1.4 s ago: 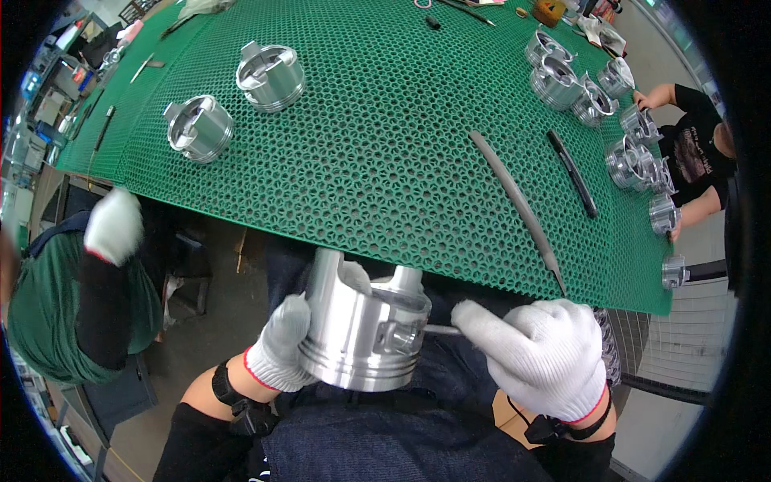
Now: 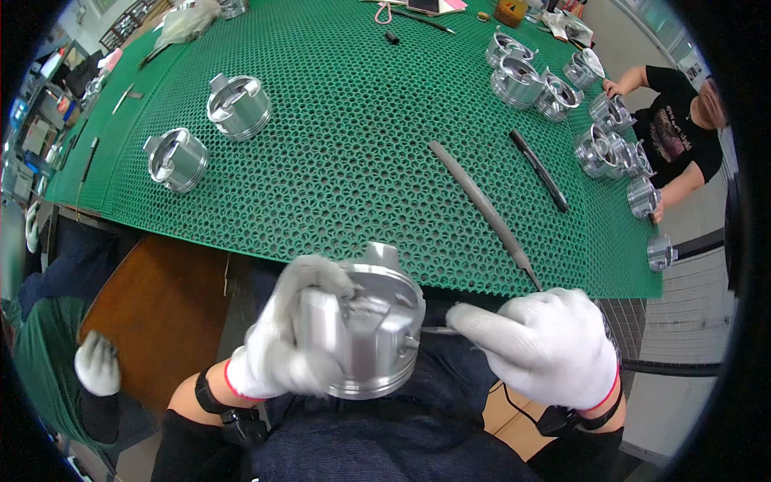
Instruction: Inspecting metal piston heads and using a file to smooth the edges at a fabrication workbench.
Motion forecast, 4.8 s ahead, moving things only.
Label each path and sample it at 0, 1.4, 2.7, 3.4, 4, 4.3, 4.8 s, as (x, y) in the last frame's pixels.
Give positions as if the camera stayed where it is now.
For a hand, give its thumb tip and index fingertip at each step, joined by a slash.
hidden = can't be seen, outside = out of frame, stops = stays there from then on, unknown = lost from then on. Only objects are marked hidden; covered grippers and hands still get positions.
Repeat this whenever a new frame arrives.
shiny aluminum piston: (364, 325) (172, 132) stops
shiny aluminum piston: (660, 252) (660, 252) (660, 252) (660, 252) (648, 255) (597, 277) (369, 359)
thin metal deburring file: (443, 330) (550, 221) (682, 301) (673, 273) (669, 264) (657, 292) (567, 249)
left hand: (339, 374)/(360, 283) (182, 152)/(153, 122) (245, 262)/(253, 261) (259, 258)/(266, 257) (160, 293)/(220, 257) (359, 258)/(395, 195) (245, 340)/(377, 266)
right hand: (497, 340)/(470, 317) (553, 229)/(542, 216) unknown

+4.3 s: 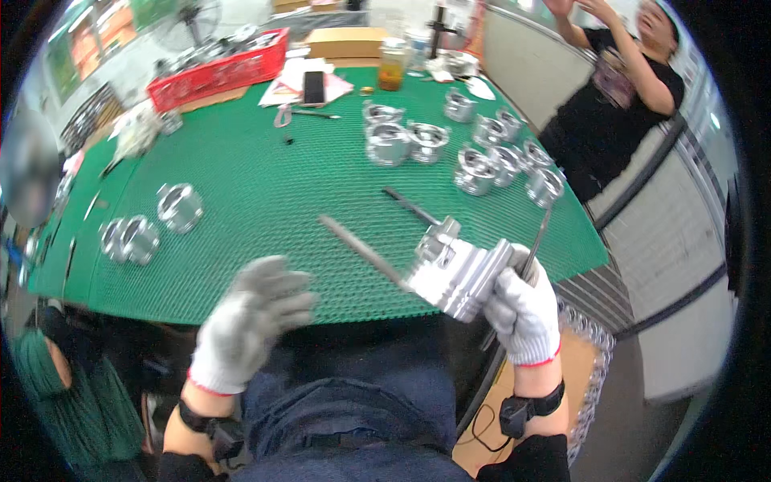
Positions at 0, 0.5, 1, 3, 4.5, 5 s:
shiny aluminum piston: (459, 272) (269, 360) (271, 352) (353, 322) (280, 332) (286, 334)
thin metal deburring file: (530, 259) (409, 260) (402, 266) (398, 267) (372, 299) (341, 308)
left hand: (240, 290)/(276, 259) (193, 345)/(273, 306) (194, 319)/(283, 293) (292, 332)/(273, 266) (304, 388)/(276, 315) (228, 314)/(300, 320)
right hand: (499, 270)/(496, 257) (380, 281)/(370, 265) (383, 285)/(376, 277) (377, 287)/(350, 289) (349, 328)/(332, 299) (371, 303)/(337, 288)

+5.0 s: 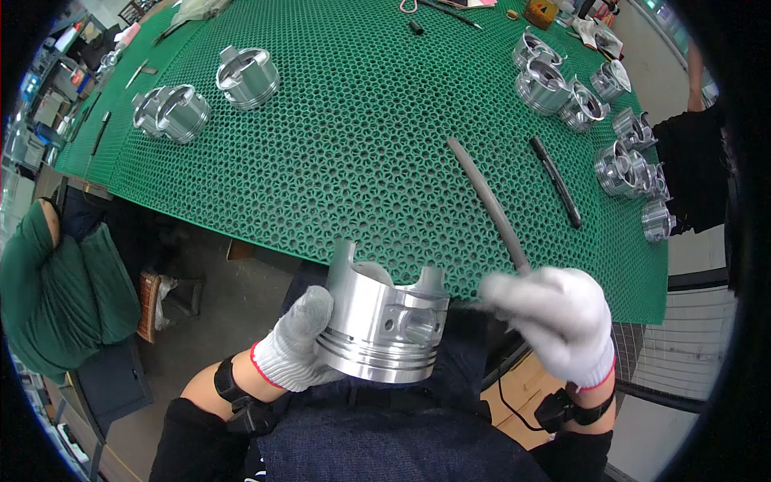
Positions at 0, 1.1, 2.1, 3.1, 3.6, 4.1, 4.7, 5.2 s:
shiny aluminum piston: (383, 318) (432, 253) (199, 139) stops
shiny aluminum piston: (616, 170) (616, 170) (616, 170) (604, 196) (393, 309) (362, 226) (366, 187) (370, 184)
thin metal deburring file: (476, 306) (558, 248) hidden (615, 280) (543, 242) hidden hidden (588, 327)
black marker pen: (558, 181) (558, 181) (558, 181) (558, 181) (558, 181) (554, 177) (443, 321) (505, 281)
left hand: (305, 283)/(400, 290) (433, 346)/(416, 221) (219, 160)/(193, 134) (243, 243)/(280, 195) (331, 298)/(397, 266) (383, 289)/(340, 204) (398, 338)/(399, 303) (388, 294)/(382, 255)
right hand: (512, 310)/(486, 280) (567, 248)/(540, 239) (559, 249)/(537, 235) (629, 217)/(618, 198) (510, 278)/(491, 222) (563, 222)/(557, 196) (501, 348)/(485, 329) (549, 324)/(546, 298)

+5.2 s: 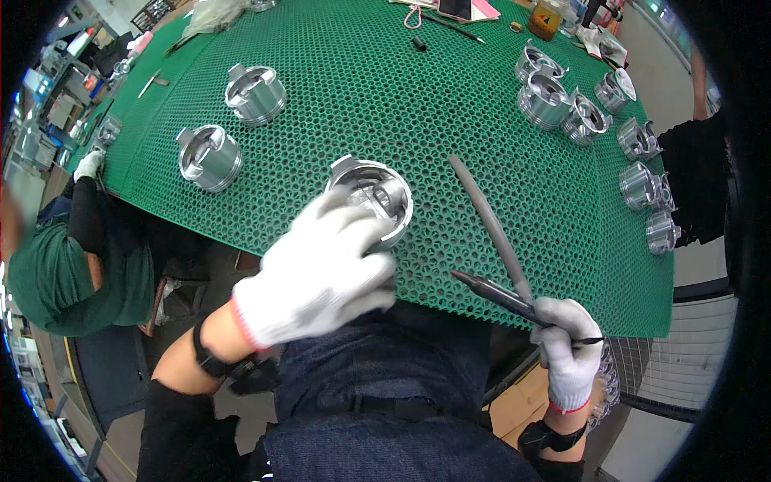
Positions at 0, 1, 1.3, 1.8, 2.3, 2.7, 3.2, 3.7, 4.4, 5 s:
shiny aluminum piston: (371, 201) (383, 289) (396, 293) (378, 315) (362, 153) hidden hidden hidden hidden hidden
shiny aluminum piston: (543, 101) (543, 101) (543, 101) (543, 101) (543, 101) (543, 101) (543, 101) (543, 101) (415, 267) (335, 314)
thin metal deburring file: (583, 342) (556, 377) (546, 389) hidden hidden hidden hidden (573, 125) (518, 307) (564, 245)
black marker pen: (500, 296) (463, 358) (471, 355) (545, 266) (575, 227) (577, 226) (577, 227) (558, 196) stops
left hand: (385, 307)/(379, 271) (390, 373)/(388, 335) (413, 379)/(418, 344) (422, 321)/(407, 316) (406, 95)/(401, 118) outside (318, 162)/(333, 154) (220, 210)/(264, 193) (326, 265)/(387, 192) (248, 255)/(339, 237)
right hand: (544, 339)/(541, 314) (533, 383)/(527, 361) (538, 361)/(517, 354) (576, 294)/(576, 271) (583, 275)/(591, 244) (585, 272)/(594, 245) (585, 271)/(592, 245) (573, 142)/(573, 114) (475, 317)/(464, 286) (558, 252)/(559, 218)

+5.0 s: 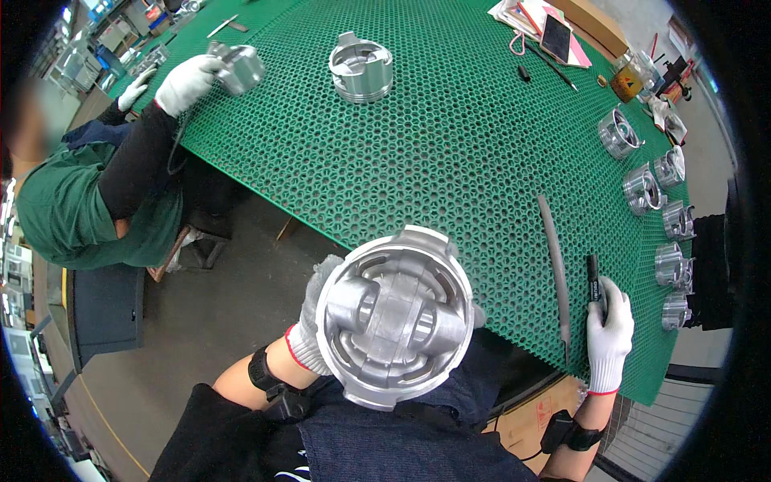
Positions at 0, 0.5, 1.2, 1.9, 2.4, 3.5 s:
shiny aluminum piston: (394, 317) (388, 280) (469, 263) (464, 335) (428, 347) (453, 368)
thin metal deburring file: (604, 301) (622, 257) (534, 345) (504, 401) (505, 364) (626, 346)
left hand: (348, 245)/(441, 248) (344, 231)/(456, 248) (470, 347)/(443, 193) (490, 323)/(498, 288) (395, 285)/(453, 332) (474, 291)/(478, 276)
right hand: (596, 306)/(606, 276) (613, 268)/(626, 243) (525, 340)/(538, 310) (517, 384)/(511, 337) (540, 379)/(529, 358) (561, 381)/(549, 344)

